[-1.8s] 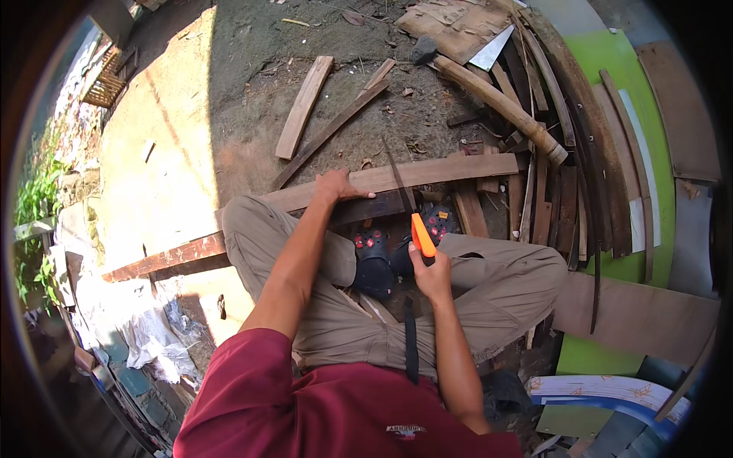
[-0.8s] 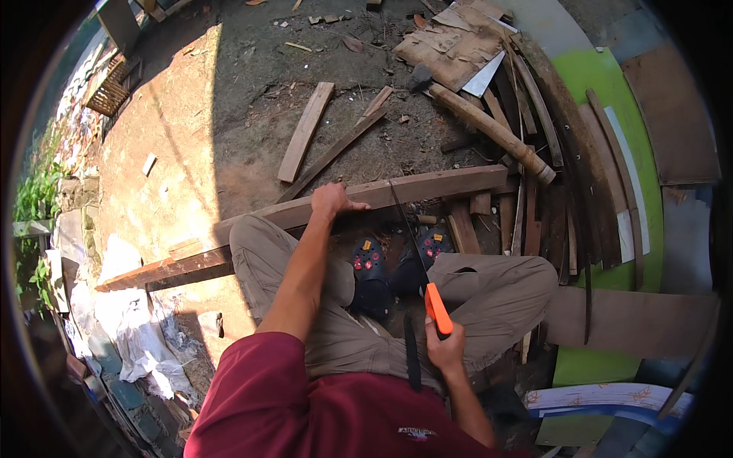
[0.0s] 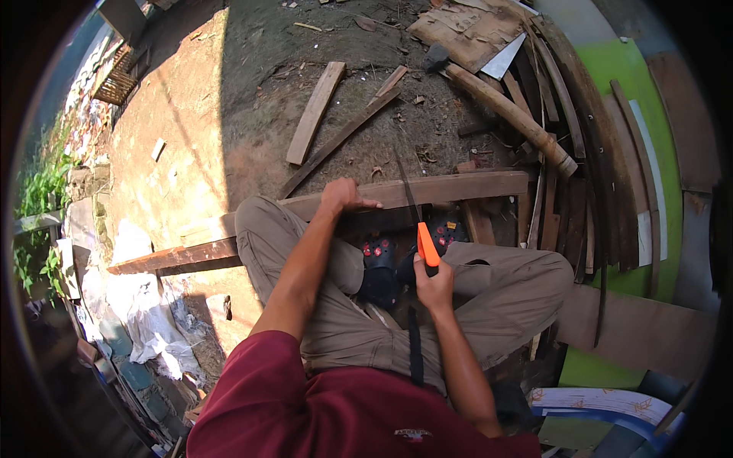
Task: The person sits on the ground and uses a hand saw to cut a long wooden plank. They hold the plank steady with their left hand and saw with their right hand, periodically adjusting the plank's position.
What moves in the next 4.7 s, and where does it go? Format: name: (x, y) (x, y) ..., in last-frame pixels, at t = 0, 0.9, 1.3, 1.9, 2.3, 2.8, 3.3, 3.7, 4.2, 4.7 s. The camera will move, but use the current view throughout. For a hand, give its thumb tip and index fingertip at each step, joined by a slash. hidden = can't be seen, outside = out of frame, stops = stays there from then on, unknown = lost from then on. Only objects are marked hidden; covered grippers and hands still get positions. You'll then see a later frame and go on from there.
hand saw with orange handle: (419, 222) (426, 227) (427, 237) (425, 241) (424, 239) (427, 233) (435, 250) (426, 237) stops
long light wooden plank: (372, 196) (371, 194) (373, 200) (376, 202) (373, 200) (352, 202) (333, 215) (324, 207) (343, 197) (340, 199)
left hand: (380, 207)/(351, 193) (376, 212)/(353, 187) (374, 219)/(355, 187) (372, 221)/(356, 190) (372, 218)/(382, 185) (366, 217)/(357, 185) (359, 219)/(356, 197) (351, 209)/(348, 186) (353, 208)/(350, 182) (374, 205)/(368, 175)
right hand: (418, 255)/(419, 262) (422, 262)/(423, 273) (424, 274)/(426, 285) (420, 277)/(423, 287) (418, 275)/(421, 286) (421, 268)/(425, 281) (433, 288)/(438, 294) (424, 275)/(427, 287) stops

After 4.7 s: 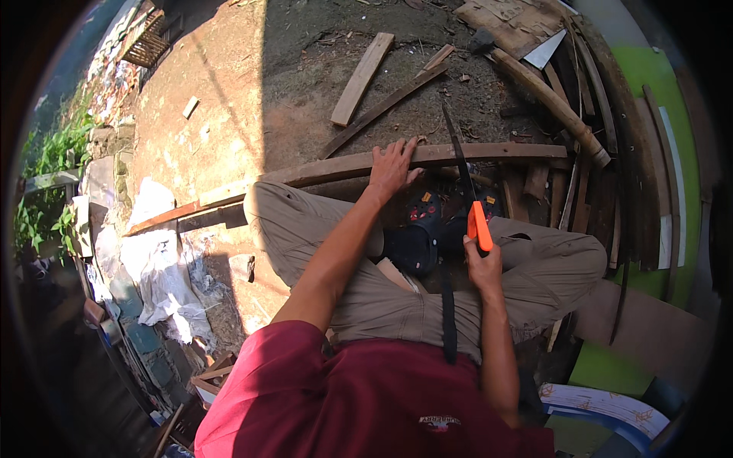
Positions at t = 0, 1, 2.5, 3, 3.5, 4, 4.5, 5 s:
hand saw with orange handle: (473, 202) (470, 202) (478, 214) (471, 181) (460, 168) (478, 213) (466, 179) (478, 215)
long light wooden plank: (384, 160) (403, 152) (406, 156) (409, 157) (410, 157) (392, 162) (383, 158) (384, 157)
left hand: (418, 170)/(414, 139) (417, 149)/(392, 145) (403, 151)/(389, 143) (405, 151)/(391, 145) (401, 148)/(387, 143) (404, 152)/(390, 147) stops
right hand: (466, 236)/(466, 251) (466, 236)/(470, 241) (477, 252)/(483, 249) (471, 214)/(476, 216) (459, 203)/(465, 208) (480, 255)/(483, 252) (467, 212)/(468, 215) (480, 257)/(480, 264)

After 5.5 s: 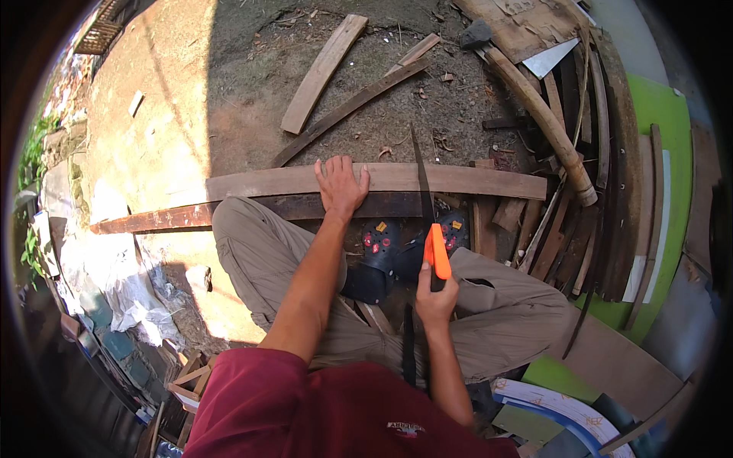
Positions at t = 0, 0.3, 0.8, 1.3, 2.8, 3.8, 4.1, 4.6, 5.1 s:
hand saw with orange handle: (432, 224) (433, 288) (428, 224) (435, 247) (430, 295) (424, 295) (426, 300) stops
long light wooden plank: (369, 177) (372, 178) (375, 176) (372, 183) (371, 166) (368, 165) (368, 163) (370, 170) (365, 164)
short wooden block: (508, 213) (508, 213) (508, 213) (508, 213) (508, 213) (508, 213) (519, 208) (502, 193) (503, 189)
left hand: (365, 168)/(349, 163) (361, 168)/(346, 164) (362, 167)/(347, 163) (362, 175)/(346, 165) (379, 186)/(365, 149) (374, 185)/(358, 159) (377, 180)/(362, 154) (371, 189)/(353, 166) (361, 179)/(353, 158)
right hand: (422, 269)/(422, 269) (428, 334)/(428, 331) (417, 266)/(416, 272) (429, 290)/(429, 291) (419, 339)/(419, 337) (404, 342)/(427, 321) (510, 208)/(526, 215) (487, 208)/(503, 217) (488, 197)/(510, 205)

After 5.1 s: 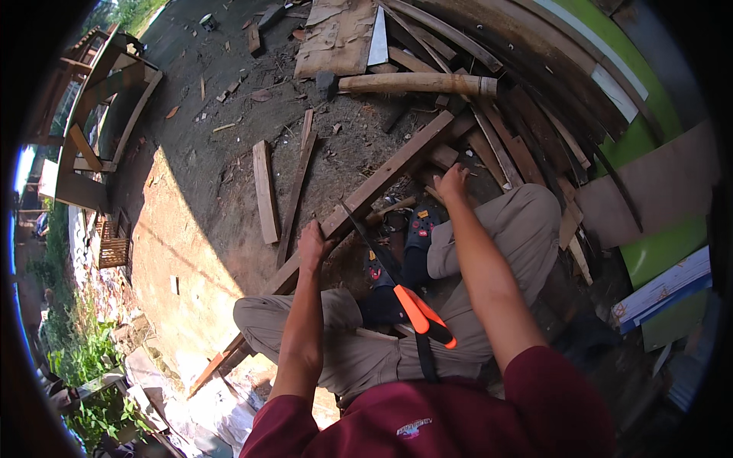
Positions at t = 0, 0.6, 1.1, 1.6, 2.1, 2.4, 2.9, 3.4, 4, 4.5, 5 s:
hand saw with orange handle: (396, 284) (408, 277) (404, 278) (403, 264) (397, 254) (392, 246) (379, 233) (385, 230) (374, 236) (412, 273) (415, 276)
left hand: (336, 238)/(319, 228) (339, 237)/(332, 228) (339, 232)/(330, 223) (345, 239)/(333, 226) (344, 239)/(334, 228) (345, 238)/(336, 225) (345, 240)/(335, 225) (339, 235)/(332, 223) (349, 232)/(338, 222) (355, 230)/(342, 221) (356, 232)/(344, 224)
right hand: (436, 174)/(459, 162) (415, 318)/(428, 309) (422, 318)/(429, 313) (421, 300)/(426, 295) (414, 284)/(418, 281) (411, 277)/(418, 279) (396, 264)/(400, 262) (394, 258)/(404, 264) (382, 266)/(395, 276) (427, 311)/(434, 318) (427, 312)/(430, 314)

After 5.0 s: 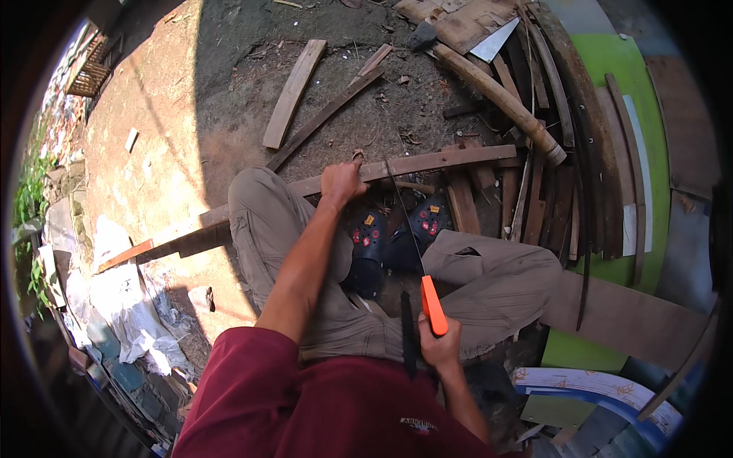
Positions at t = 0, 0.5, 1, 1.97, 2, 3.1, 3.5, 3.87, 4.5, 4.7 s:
hand saw with orange handle: (423, 270) (401, 193) (400, 175) (397, 192) (399, 194) (393, 186) (399, 193) (397, 205) (417, 241) (410, 206)
long light wooden plank: (353, 175) (354, 167) (357, 167) (349, 159) (350, 159) (352, 158) (361, 165) (357, 170) stops
left hand: (366, 187)/(357, 171) (368, 182)/(360, 157) (373, 181)/(361, 160) (366, 172)/(353, 150) (366, 172)/(353, 151) (366, 169)/(350, 151) (371, 179)/(354, 160) (371, 184)/(357, 162) (371, 188)/(356, 172) (371, 193)/(360, 177)
right hand: (420, 310)/(419, 311) (395, 232)/(399, 240) (397, 211)/(400, 219) (400, 232)/(404, 242) (400, 232)/(404, 242) (392, 223)/(393, 226) (396, 226)/(399, 226) (392, 239)/(396, 244) (417, 291)/(419, 296) (412, 242)/(415, 248)

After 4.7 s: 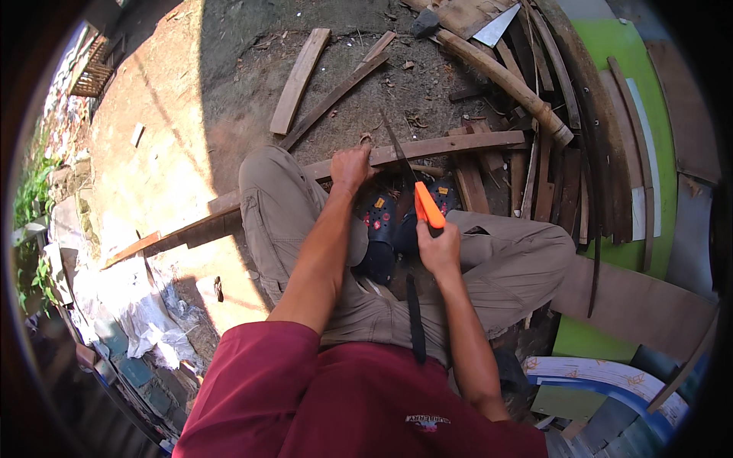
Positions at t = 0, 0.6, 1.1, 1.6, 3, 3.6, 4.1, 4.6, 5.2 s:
hand saw with orange handle: (417, 184) (410, 175) (415, 209) (425, 241) (395, 154) (430, 173) (474, 168) (624, 236) (481, 223)
long light wooden plank: (363, 158) (360, 166) (363, 163) (366, 164) (354, 144) (341, 129) (348, 130) (360, 127) (360, 127)
left hand: (377, 176)/(365, 160) (376, 172)/(366, 159) (374, 175)/(361, 160) (373, 181)/(360, 167) (358, 134)/(343, 129) (349, 140)/(330, 120) (360, 151)/(334, 121) (356, 105)/(346, 101) (420, 108)/(412, 80)
right hand: (421, 220)/(424, 227) (411, 208)/(413, 219) (415, 254)/(418, 256) (419, 279)/(419, 283) (396, 183)/(399, 186) (433, 213)/(435, 215) (472, 214)/(467, 219) (610, 290)/(593, 264) (445, 247)/(455, 239)

